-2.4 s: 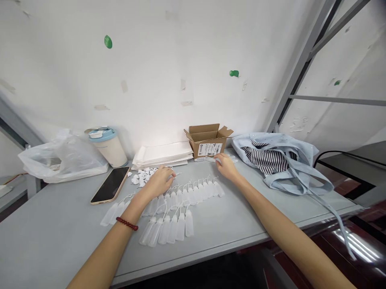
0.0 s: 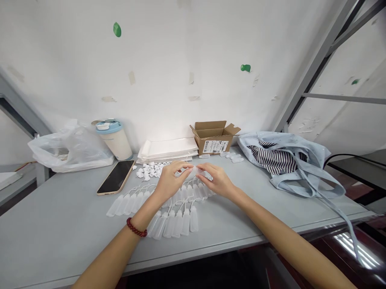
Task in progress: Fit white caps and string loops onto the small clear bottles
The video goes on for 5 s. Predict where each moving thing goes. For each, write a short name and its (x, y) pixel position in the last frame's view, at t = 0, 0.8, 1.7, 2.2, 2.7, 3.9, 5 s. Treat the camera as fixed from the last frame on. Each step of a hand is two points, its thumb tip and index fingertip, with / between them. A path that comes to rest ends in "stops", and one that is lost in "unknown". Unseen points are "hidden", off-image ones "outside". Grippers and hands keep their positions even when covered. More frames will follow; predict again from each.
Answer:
small clear bottle: (198, 171) (199, 172) (198, 172) (199, 170) (197, 174) (200, 221) (202, 219)
white cap with string loop: (192, 168) (193, 168) (193, 167) (195, 165) (198, 167) hidden (200, 206)
left hand: (191, 169)/(195, 169) (192, 168)/(195, 167) (192, 169)/(197, 168) (192, 171)/(196, 165) (201, 183)/(204, 169) (204, 228)/(206, 215) (179, 162)/(180, 166)
right hand: (198, 175)/(194, 168) (199, 175)/(193, 167) (197, 176)/(195, 168) (196, 175)/(197, 169) (195, 174)/(198, 170) (207, 162)/(204, 169) (218, 156)/(215, 157)

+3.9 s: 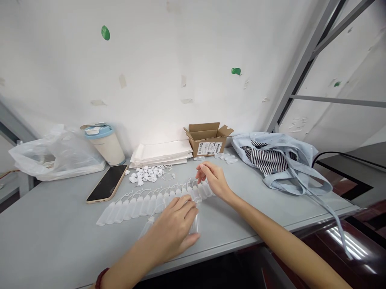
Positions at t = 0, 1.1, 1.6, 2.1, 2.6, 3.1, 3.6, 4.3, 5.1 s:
small clear bottle: (200, 158) (200, 158) (200, 158) (200, 161) (205, 161) (185, 169) (185, 171) (183, 171) (182, 174)
white cap with string loop: hidden (172, 175) (172, 176) (173, 176) (171, 171) (175, 168) (177, 169) stops
left hand: (198, 232)/(200, 218) (173, 165)/(175, 169) (169, 176)/(176, 179) (169, 177)/(177, 180) (170, 173)/(175, 174) (176, 167)/(176, 167) (178, 168)/(177, 167) (178, 167)/(178, 168) (180, 170)/(181, 169)
right hand: (201, 165)/(198, 171) (212, 158)/(209, 159) (208, 162)/(202, 160) (205, 163)/(204, 164) (203, 163)/(202, 162) (193, 171)/(191, 168) (192, 172)/(189, 169) (191, 172)/(189, 169) (187, 179)/(181, 165)

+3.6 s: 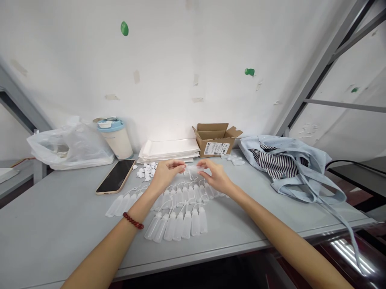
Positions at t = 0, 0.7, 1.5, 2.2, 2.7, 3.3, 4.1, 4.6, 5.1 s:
small clear bottle: (194, 169) (193, 169) (193, 171) (194, 173) (192, 173) (193, 172) (195, 174) (195, 176) (212, 210)
white cap with string loop: (185, 166) (184, 166) (187, 166) (184, 168) (186, 168) (188, 167) (194, 165) (194, 166) (211, 197)
left hand: (186, 166)/(185, 164) (187, 165)/(186, 165) (189, 168)/(190, 167) (192, 167)/(192, 169) (193, 166)/(188, 167) (194, 168)/(191, 167) (194, 172)/(197, 165) (194, 181)/(200, 168) (210, 218)/(217, 204)
right hand: (200, 171)/(197, 167) (199, 171)/(197, 168) (195, 177)/(190, 163) (195, 178)/(187, 166) (194, 179)/(189, 166) (195, 178)/(190, 167) (197, 173)/(192, 166) (199, 175)/(191, 169) (218, 158)/(213, 156)

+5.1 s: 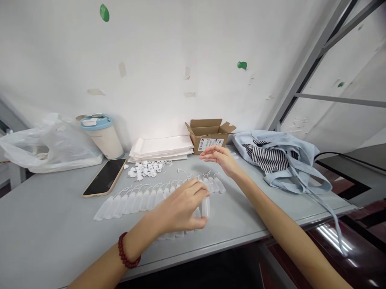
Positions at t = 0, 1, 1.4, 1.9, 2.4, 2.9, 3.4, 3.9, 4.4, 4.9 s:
small clear bottle: (206, 207) (204, 216) stops
white cap with string loop: (205, 193) (203, 201) (202, 205) stops
small clear bottle: hidden hidden (224, 154) (222, 153) (226, 153) (230, 158) (217, 153) (195, 169) (193, 170) (191, 170)
white cap with string loop: (180, 170) (180, 170) (179, 170) (179, 170) (177, 169) (176, 165) (179, 164) (185, 168) (186, 168) (188, 166)
left hand: (204, 215)/(211, 200) (210, 232)/(206, 211) (189, 178)/(192, 181) (172, 175)/(181, 173) (169, 173)/(179, 172) (173, 166)/(177, 167) (180, 167)/(179, 168) (186, 169)/(184, 168) (187, 169)/(187, 168) (185, 168)/(192, 166)
right hand: (211, 155)/(206, 152) (223, 147)/(222, 145) (227, 150)/(223, 148) (226, 155)/(219, 150) (233, 155)/(224, 150) (236, 160)/(228, 158) (218, 158)/(214, 154) (197, 171)/(201, 168) (193, 174)/(195, 167) (191, 176)/(186, 165)

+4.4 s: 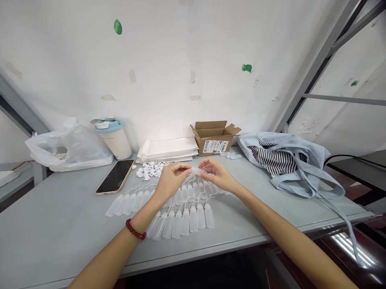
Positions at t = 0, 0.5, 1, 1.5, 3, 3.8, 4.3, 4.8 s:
small clear bottle: (198, 171) (196, 171) (197, 171) (198, 171) (217, 215) stops
white cap with string loop: (192, 169) (193, 167) (195, 166) (195, 165) hidden hidden (212, 203) (212, 203)
left hand: (193, 170)/(192, 169) (190, 169)/(198, 167) (192, 173)/(200, 164) (191, 170)/(198, 164) (220, 224)/(219, 212) (218, 223)/(212, 214) (218, 216)/(212, 199) (177, 165)/(174, 176)
right hand: (198, 175)/(201, 168) (196, 177)/(191, 166) (197, 176)/(193, 165) (199, 173)/(194, 166) (221, 156)/(217, 157) (224, 156)/(220, 156) (229, 155)/(224, 156) (231, 156)/(226, 155)

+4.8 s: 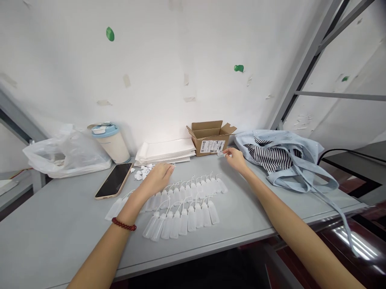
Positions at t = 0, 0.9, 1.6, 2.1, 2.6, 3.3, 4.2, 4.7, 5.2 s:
small clear bottle: hidden hidden (228, 155) (231, 156) (229, 157) (211, 159) (198, 169) (196, 171) (198, 176)
white cap with string loop: hidden hidden (172, 166) (171, 166) (170, 165) (178, 162) (191, 170) (192, 169) (197, 167)
left hand: (174, 167)/(171, 177) (172, 167)/(172, 170) (173, 167)/(171, 176) (171, 165)/(171, 175) (172, 164)/(171, 169) (178, 165)/(177, 164) (190, 172)/(191, 173) (192, 174)/(193, 170) (198, 187)/(202, 168)
right hand: (228, 155)/(222, 155) (229, 160)/(219, 154) (232, 159)/(225, 154) (236, 159)/(228, 155) (236, 161)/(227, 157) (209, 161)/(206, 160) (198, 175)/(194, 162) (197, 174)/(195, 171) (198, 174)/(197, 166)

